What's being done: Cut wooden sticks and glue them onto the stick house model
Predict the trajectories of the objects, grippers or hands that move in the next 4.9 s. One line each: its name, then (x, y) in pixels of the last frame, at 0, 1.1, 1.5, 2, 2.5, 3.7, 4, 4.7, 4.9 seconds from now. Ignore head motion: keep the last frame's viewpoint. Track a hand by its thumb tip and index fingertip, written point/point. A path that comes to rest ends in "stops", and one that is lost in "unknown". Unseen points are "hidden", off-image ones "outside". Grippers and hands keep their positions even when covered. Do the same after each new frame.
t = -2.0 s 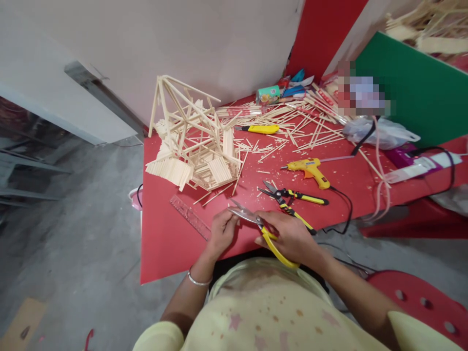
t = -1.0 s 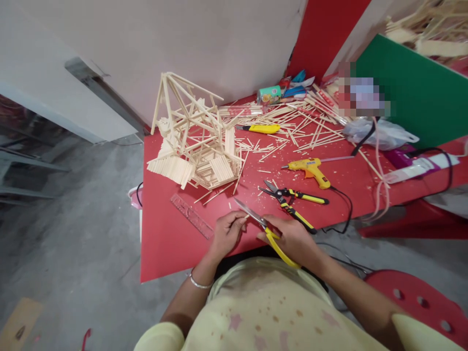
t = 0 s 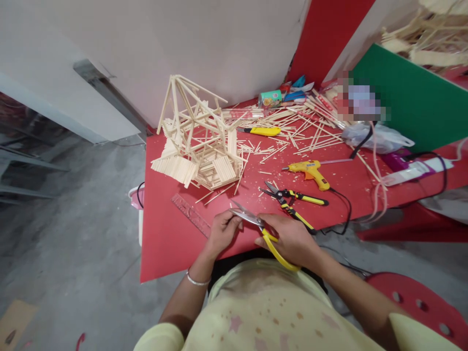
scissors with yellow and red handles: (263, 228) (260, 223) (259, 224) (259, 223) (258, 224) (241, 224) stops
short wooden stick piece: (236, 215) (233, 212) (233, 212) (231, 211) (230, 211) (216, 192) (215, 184) (217, 180) (217, 181)
left hand: (242, 215)/(244, 220) (238, 211)/(242, 216) (237, 211)/(240, 221) (236, 211)/(238, 211) (235, 212)/(238, 212) (214, 185)/(217, 188) (214, 177)/(217, 184) (214, 169)/(214, 185) (214, 169)/(214, 185)
right hand: (258, 237)/(257, 220) (255, 235)/(255, 215) (256, 232)/(256, 220) (253, 232)/(254, 212) (251, 234)/(253, 218) (243, 223)/(242, 215) (225, 199)/(227, 197) (222, 185)/(226, 186) (222, 184)/(226, 184)

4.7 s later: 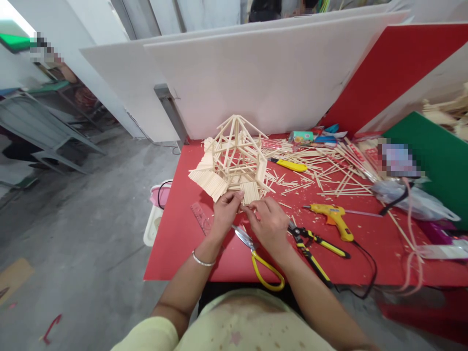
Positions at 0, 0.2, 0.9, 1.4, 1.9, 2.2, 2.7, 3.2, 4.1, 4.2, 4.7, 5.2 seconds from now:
scissors with yellow and red handles: (255, 252) (255, 252) (255, 252) (255, 252) (255, 251) (256, 250) (260, 252) (290, 262) (275, 261) stops
short wooden stick piece: (244, 202) (243, 202) (244, 202) (243, 203) (241, 197) (241, 197) (239, 213) (257, 233) (252, 238) stops
left hand: (244, 192)/(239, 205) (244, 191)/(239, 205) (244, 191)/(239, 204) (243, 191)/(239, 205) (244, 190)/(241, 204) (244, 189)/(241, 204) (240, 210)/(240, 213) (257, 235)/(258, 237) (255, 237)/(260, 241) stops
right hand: (248, 208)/(250, 209) (248, 207)/(251, 208) (248, 207)/(251, 208) (249, 211)/(253, 210) (254, 239)/(256, 237) (267, 258)/(266, 250) (279, 272)/(267, 246) (281, 266)/(284, 246) (268, 270)/(268, 251) (268, 270)/(269, 252) (270, 269)/(271, 246) (269, 265)/(271, 250)

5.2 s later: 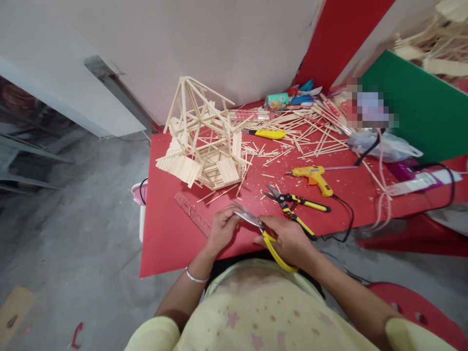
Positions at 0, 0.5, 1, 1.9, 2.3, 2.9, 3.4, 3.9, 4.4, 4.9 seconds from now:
scissors with yellow and red handles: (263, 229) (263, 228) (262, 230) (258, 227) (262, 227) (253, 219) (245, 217) stops
short wooden stick piece: (238, 215) (237, 215) (239, 215) (231, 211) (234, 209) (215, 185) (214, 176) stops
left hand: (241, 214)/(244, 218) (240, 212)/(243, 218) (239, 213)/(241, 221) (236, 211)/(235, 212) (234, 208)/(233, 212) (216, 182)/(215, 184) (217, 172)/(219, 177) stops
right hand: (257, 236)/(258, 222) (257, 237)/(257, 218) (257, 234)/(258, 225) (252, 235)/(254, 220) (256, 231)/(259, 220) (259, 228)/(255, 215) (242, 220)/(240, 211) (244, 222)/(242, 214) stops

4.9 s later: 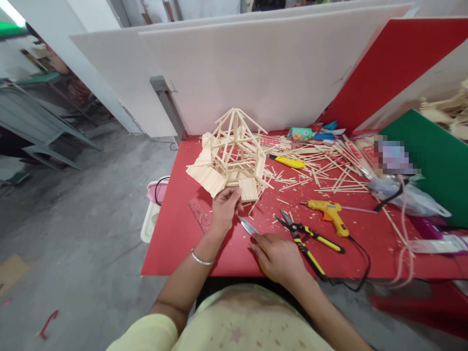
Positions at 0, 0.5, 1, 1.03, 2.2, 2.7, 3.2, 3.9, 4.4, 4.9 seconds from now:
yellow hot glue gun: (330, 211) (333, 211) (335, 198) (330, 198) (252, 177) (251, 177) (251, 174) stops
short wooden stick piece: (238, 191) (237, 204) (235, 200) (235, 200) (234, 192) stops
left hand: (243, 188)/(241, 194) (238, 205)/(237, 206) (237, 201)/(236, 203) (237, 200)/(236, 203) (237, 195)/(235, 198) (238, 196)/(238, 198) (238, 193)/(238, 196) (240, 193)/(240, 197) stops
right hand: (254, 245)/(253, 238) (334, 228)/(343, 219) (331, 218)/(334, 208) (331, 217)/(332, 206) (267, 185)/(270, 170) (268, 185)/(271, 171) (269, 182)/(271, 169) stops

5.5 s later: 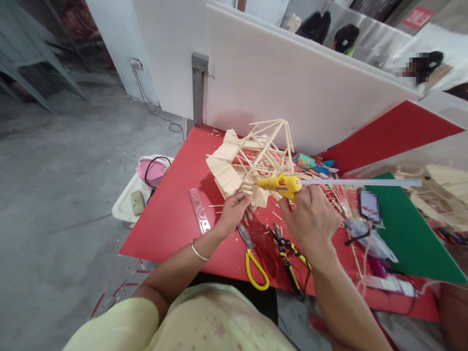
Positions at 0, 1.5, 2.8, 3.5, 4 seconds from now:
yellow hot glue gun: (285, 184) (287, 186) (288, 185) (307, 204) (297, 207)
right hand: (289, 196)/(295, 187) (289, 197)/(296, 188) (289, 196)/(298, 191) (291, 211)/(303, 218) (293, 216)/(296, 219)

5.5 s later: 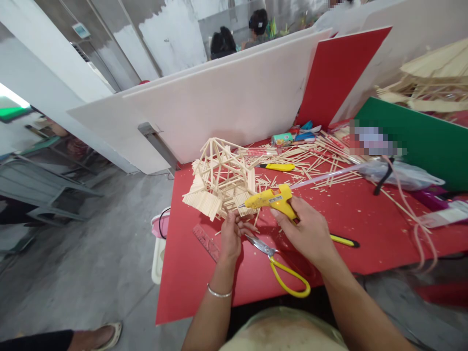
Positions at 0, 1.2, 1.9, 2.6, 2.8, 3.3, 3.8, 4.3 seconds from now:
yellow hot glue gun: (276, 198) (277, 199) (271, 203) (297, 205) (312, 203) (305, 205) (278, 214) (275, 212)
right hand: (275, 211)/(284, 212) (276, 211)/(284, 213) (271, 213)/(276, 210) (295, 218)/(302, 221) (309, 214)/(314, 216) (303, 215)/(307, 217) (276, 225)/(279, 223) (271, 223)/(276, 219)

